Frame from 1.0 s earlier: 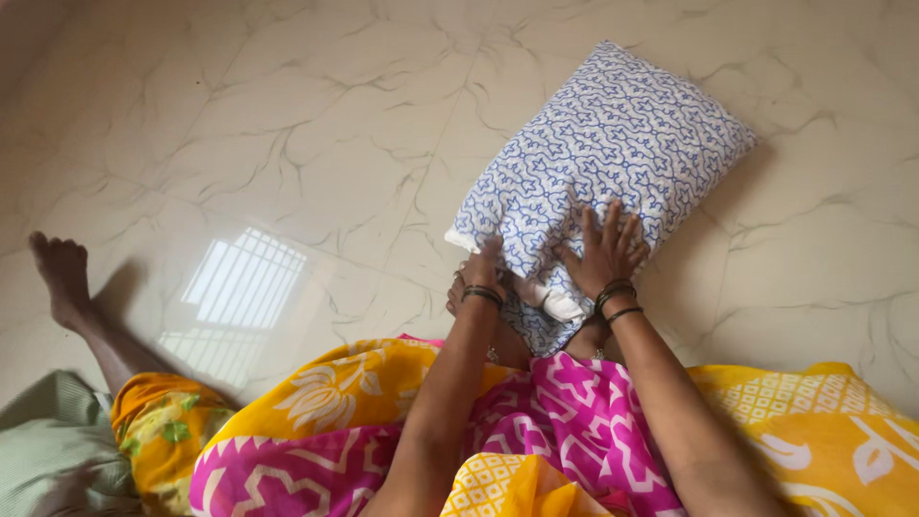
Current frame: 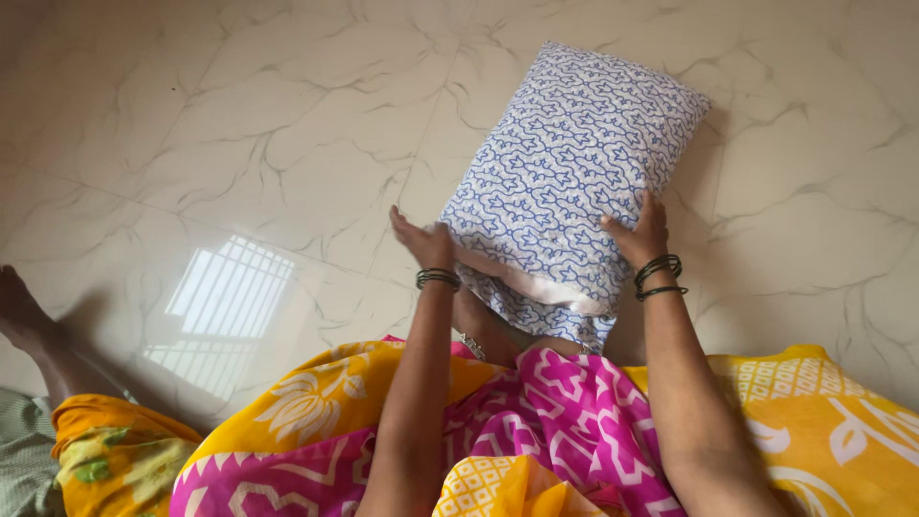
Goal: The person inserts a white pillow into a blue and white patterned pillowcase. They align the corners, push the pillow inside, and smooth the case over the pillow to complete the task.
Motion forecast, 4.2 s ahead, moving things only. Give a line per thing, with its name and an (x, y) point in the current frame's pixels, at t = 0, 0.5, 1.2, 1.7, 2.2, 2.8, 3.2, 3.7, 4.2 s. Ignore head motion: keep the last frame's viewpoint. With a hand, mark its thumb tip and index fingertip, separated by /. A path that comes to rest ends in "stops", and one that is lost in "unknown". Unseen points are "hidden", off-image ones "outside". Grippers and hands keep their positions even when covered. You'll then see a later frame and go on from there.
pillow in blue and white patterned pillowcase: (572, 180) (565, 170) (560, 165) (561, 165) (568, 158) (528, 194) (525, 218) (518, 226) (518, 216)
left hand: (442, 225)/(403, 212) (493, 277)/(489, 262) (446, 242)/(441, 238) (430, 247)/(428, 249) (454, 205)/(451, 201) (387, 191)/(374, 188) (452, 216)/(430, 200) (453, 221)/(434, 207) (446, 224)/(423, 212)
right hand: (603, 218)/(647, 189) (566, 218)/(585, 186) (476, 284)/(472, 246) (572, 299)/(570, 272) (625, 223)/(639, 216) (582, 246)/(569, 233) (462, 279)/(468, 234) (580, 226)/(629, 237) (509, 259)/(565, 245)

